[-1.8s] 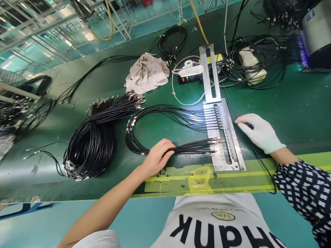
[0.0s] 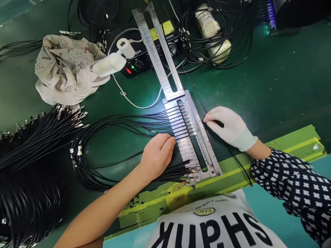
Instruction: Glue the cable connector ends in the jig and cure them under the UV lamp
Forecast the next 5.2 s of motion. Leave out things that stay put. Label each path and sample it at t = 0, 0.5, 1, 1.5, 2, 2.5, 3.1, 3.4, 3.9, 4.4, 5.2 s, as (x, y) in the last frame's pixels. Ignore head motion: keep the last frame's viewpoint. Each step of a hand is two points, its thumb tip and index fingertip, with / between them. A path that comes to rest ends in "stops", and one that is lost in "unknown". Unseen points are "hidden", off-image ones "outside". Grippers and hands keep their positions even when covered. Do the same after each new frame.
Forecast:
looped bundle of black cables: (83, 174) (83, 174) (82, 177) (78, 188) (80, 187) (72, 181) (81, 183) (79, 182) (81, 178) stops
single black cable: hidden hidden hidden hidden (123, 165) (121, 129) (115, 155) stops
left hand: (174, 144)/(177, 141) (170, 147)/(181, 140) (179, 146)/(187, 137) (184, 149)/(191, 139) (165, 168)/(166, 167) (141, 99)/(143, 98) (174, 176)/(175, 176) (165, 175)/(169, 172) (168, 157)/(174, 153) (171, 147)/(184, 140) (171, 152)/(182, 143)

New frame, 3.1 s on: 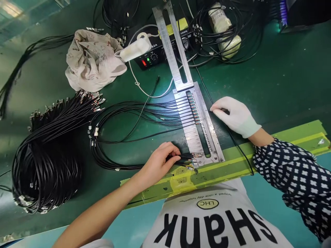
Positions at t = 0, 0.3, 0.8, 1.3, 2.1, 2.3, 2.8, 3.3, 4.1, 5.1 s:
looped bundle of black cables: (98, 156) (97, 154) (99, 151) (100, 148) (99, 149) (98, 153) (98, 153) (99, 154) (98, 156) (101, 151)
left hand: (179, 156)/(180, 157) (171, 152)/(176, 151) (175, 138)/(180, 136) (178, 130)/(190, 126) (178, 136)/(188, 128) (181, 146)/(185, 141) (182, 147)/(188, 144) (173, 159)/(176, 154) (163, 162)/(166, 160) (173, 136)/(186, 131)
right hand: (216, 110)/(211, 112) (216, 110)/(211, 112) (215, 109)/(211, 111) (216, 108)/(210, 111) (216, 108)/(211, 111) (216, 109)/(211, 112) (204, 136)/(201, 128) (199, 149)/(196, 147) (198, 146)/(197, 146) (211, 120)/(207, 122)

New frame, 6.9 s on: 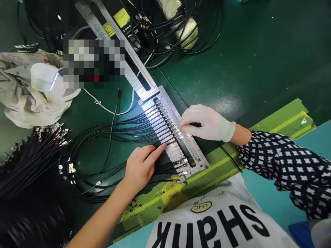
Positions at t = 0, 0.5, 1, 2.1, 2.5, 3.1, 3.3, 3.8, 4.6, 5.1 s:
looped bundle of black cables: (79, 187) (74, 201) (63, 222) (56, 226) (55, 222) (60, 213) (61, 210) (60, 213) (61, 214) (64, 206)
left hand: (152, 156)/(165, 145) (157, 159)/(168, 148) (170, 156)/(172, 144) (155, 171)/(156, 169) (161, 170)/(164, 168) (162, 159)/(170, 150) (163, 158)/(170, 151) (164, 165)/(169, 154) (166, 163)/(175, 155) (163, 162)/(173, 153)

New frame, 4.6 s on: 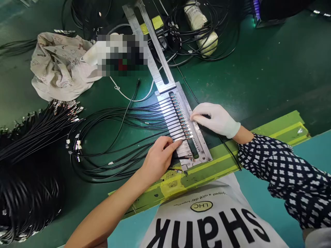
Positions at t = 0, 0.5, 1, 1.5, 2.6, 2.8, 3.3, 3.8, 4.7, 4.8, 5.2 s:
looped bundle of black cables: (80, 168) (82, 162) (74, 177) (76, 175) (86, 163) (86, 161) (80, 173) (85, 168) (73, 180) stops
left hand: (172, 149)/(182, 141) (169, 148)/(180, 140) (173, 164)/(176, 163) (170, 159)/(177, 154) (172, 152)/(181, 145) (169, 152)/(181, 144) (174, 162)/(180, 157) (176, 155)/(185, 147) (165, 175)/(168, 171) (163, 176)/(165, 174) (180, 163)/(186, 158)
right hand: (194, 117)/(191, 120) (193, 116)/(191, 120) (197, 124)/(192, 126) stops

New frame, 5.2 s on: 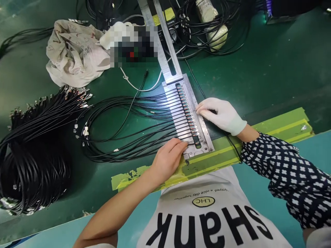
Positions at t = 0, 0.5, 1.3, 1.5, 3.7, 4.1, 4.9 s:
looped bundle of black cables: (87, 150) (90, 147) (93, 143) (91, 143) hidden (150, 95) (150, 95)
left hand: (183, 150)/(190, 145) (177, 146)/(189, 139) (180, 146)/(188, 139) (178, 149)/(190, 140) (239, 89)/(239, 72) (238, 89)/(241, 72) (250, 71)/(237, 73)
right hand: (201, 111)/(196, 114) (202, 110)/(197, 113) (202, 109)/(198, 112) (201, 108)/(198, 112) (285, 68)/(302, 57) (277, 53)/(296, 41) (252, 40)/(262, 25)

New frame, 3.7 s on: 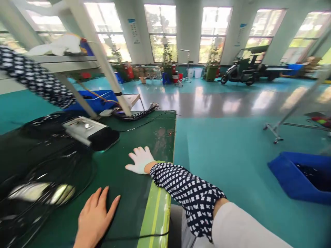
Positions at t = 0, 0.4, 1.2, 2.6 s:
left hand: (117, 197)/(109, 187) (117, 198)/(109, 188) (113, 183)/(107, 191) (109, 187)/(106, 191)
right hand: (127, 166)/(130, 155) (122, 159)/(125, 149) (102, 167)/(100, 159) (61, 150)/(65, 149)

